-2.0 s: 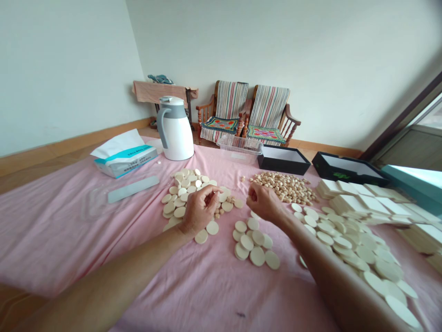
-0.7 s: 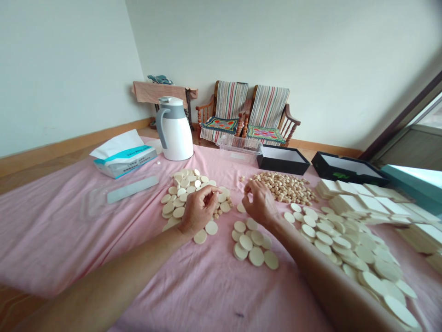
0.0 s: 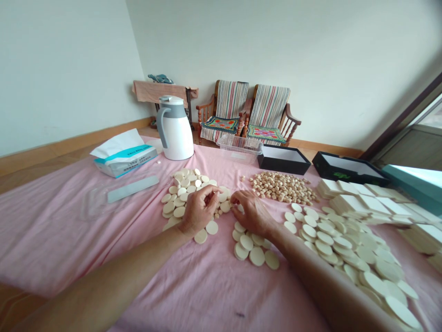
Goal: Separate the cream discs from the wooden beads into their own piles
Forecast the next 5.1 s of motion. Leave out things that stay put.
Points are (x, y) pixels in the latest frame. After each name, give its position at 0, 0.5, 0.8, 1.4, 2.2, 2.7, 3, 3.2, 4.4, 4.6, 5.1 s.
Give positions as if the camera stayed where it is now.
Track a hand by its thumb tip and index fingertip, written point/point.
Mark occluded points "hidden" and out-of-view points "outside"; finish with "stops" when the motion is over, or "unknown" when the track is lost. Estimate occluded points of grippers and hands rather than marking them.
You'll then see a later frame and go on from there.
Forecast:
cream disc: (240, 208) (244, 205) (256, 212) stops
left hand: (218, 195)/(222, 194) (218, 195)/(222, 194) (219, 195)/(222, 195) (219, 195)/(222, 195) (219, 194)/(223, 195) (218, 195)/(223, 194) (218, 194)/(222, 194) (218, 194)/(221, 194) (220, 208)/(223, 208) (217, 217)/(220, 217) (222, 216)/(223, 222)
right hand: (236, 208)/(233, 205) (243, 202)/(241, 200) (246, 195)/(241, 191) (253, 193)/(245, 188) (239, 203)/(233, 205) (249, 198)/(242, 199) (255, 195)/(246, 194) (250, 208)/(243, 204) (264, 221)/(257, 215) (263, 215)/(258, 214) (257, 222)/(253, 223)

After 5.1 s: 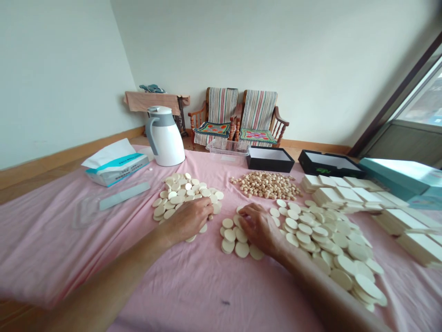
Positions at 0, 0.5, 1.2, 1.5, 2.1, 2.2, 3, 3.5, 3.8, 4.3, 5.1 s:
small wooden bead: (210, 219) (210, 219) (210, 219) (210, 219) (228, 198) (232, 190) hidden hidden hidden hidden hidden
left hand: (210, 215)/(211, 221) (207, 214)/(211, 221) (225, 200)/(228, 203) (232, 188)/(235, 188) (228, 200)/(233, 204) (232, 194)/(238, 196) (209, 208)/(211, 211) (235, 187)/(238, 186) (225, 187)/(226, 189) (203, 207)/(202, 211) (236, 191)/(235, 191)

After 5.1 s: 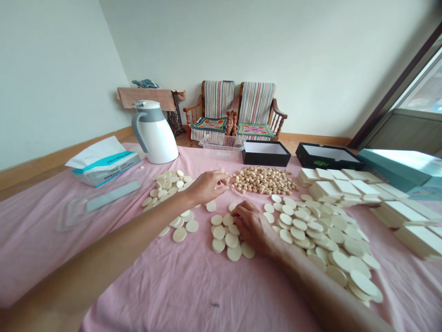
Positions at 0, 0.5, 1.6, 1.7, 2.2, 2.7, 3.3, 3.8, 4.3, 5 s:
bunch of cream discs: (229, 236) (232, 236) (240, 239) stops
cream disc: (214, 192) (214, 192) (214, 192) (214, 192) (214, 192) (214, 192) (214, 192) (216, 193) (228, 202) (228, 202)
left hand: (228, 187)/(227, 188) (212, 241)/(225, 224) (207, 210)/(213, 206) (209, 209)/(213, 205) (222, 198)/(224, 200) (215, 212)/(218, 209) (213, 195)/(215, 192) (217, 196)/(222, 191) (222, 197)/(225, 191) (212, 198)/(217, 193)
right hand: (237, 217)/(231, 219) (250, 202)/(246, 205) (247, 207)/(242, 209) (248, 207)/(243, 209) (251, 205)/(246, 209) (250, 205)/(246, 209) (249, 207)/(245, 209) stops

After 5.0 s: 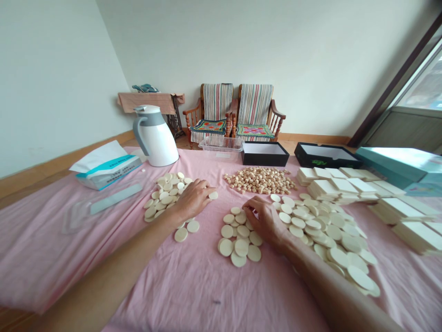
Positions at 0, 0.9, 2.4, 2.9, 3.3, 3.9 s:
cream disc: hidden (209, 192) (206, 189) (205, 190) (208, 192) (220, 204)
left hand: (212, 198)/(217, 193) (201, 193)/(203, 191) (202, 194)/(203, 192) (209, 192)/(212, 189) (204, 195)/(213, 192) (204, 188)/(204, 188)

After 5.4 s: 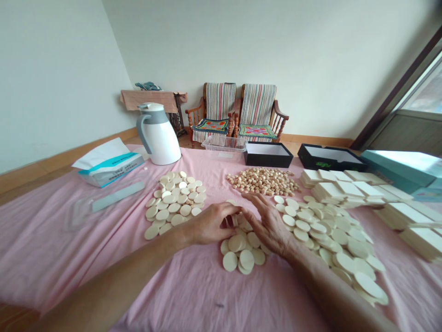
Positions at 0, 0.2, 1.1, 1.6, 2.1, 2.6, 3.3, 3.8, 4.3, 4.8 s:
bunch of cream discs: (243, 247) (242, 247) (238, 247) (238, 247) (239, 253) (228, 261) (219, 243) (213, 233) (244, 237) (245, 239)
left hand: (236, 230)/(247, 217) (227, 212)/(234, 203) (202, 214)/(209, 212) (210, 194)/(212, 197) (209, 194)/(212, 197) (204, 189)/(207, 191) (187, 184)/(190, 186) (182, 188)/(185, 190) (180, 195)/(185, 197) (193, 198)/(196, 198)
right hand: (244, 211)/(240, 199) (240, 216)/(236, 203) (243, 212)/(244, 212) (231, 228)/(230, 211) (225, 220)/(224, 215) (212, 259)/(213, 247) (208, 235)/(205, 229) (215, 232)/(207, 231) (248, 213)/(244, 210) (252, 214)/(247, 212)

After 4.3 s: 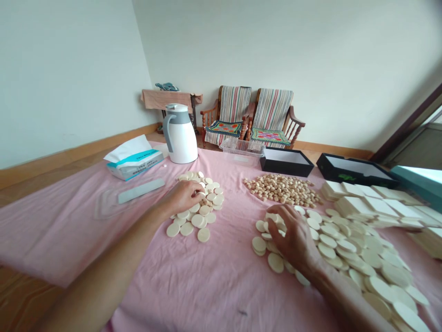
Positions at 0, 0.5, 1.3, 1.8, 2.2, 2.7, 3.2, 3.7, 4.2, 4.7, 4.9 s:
small wooden bead: hidden hidden hidden hidden (216, 204) (245, 188) (253, 195) stops
small wooden bead: hidden hidden hidden hidden hidden hidden (212, 201) (224, 198) (243, 185) stops
left hand: (201, 194)/(205, 197) (215, 199)/(216, 198) (223, 197)/(226, 197) (225, 192)/(230, 193) (209, 208)/(212, 210) (238, 190)/(241, 189) (209, 203)/(212, 206) (221, 198)/(223, 198) (206, 198)/(207, 199) (205, 197)/(206, 198) (220, 187)/(221, 186)
right hand: (271, 219)/(267, 216) (275, 221)/(270, 218) (275, 222)/(269, 222) (274, 226)/(270, 227) (272, 229)/(268, 229) (273, 228)/(268, 229) (271, 230)/(267, 230) (272, 229)/(268, 230) (271, 231)/(266, 231) stops

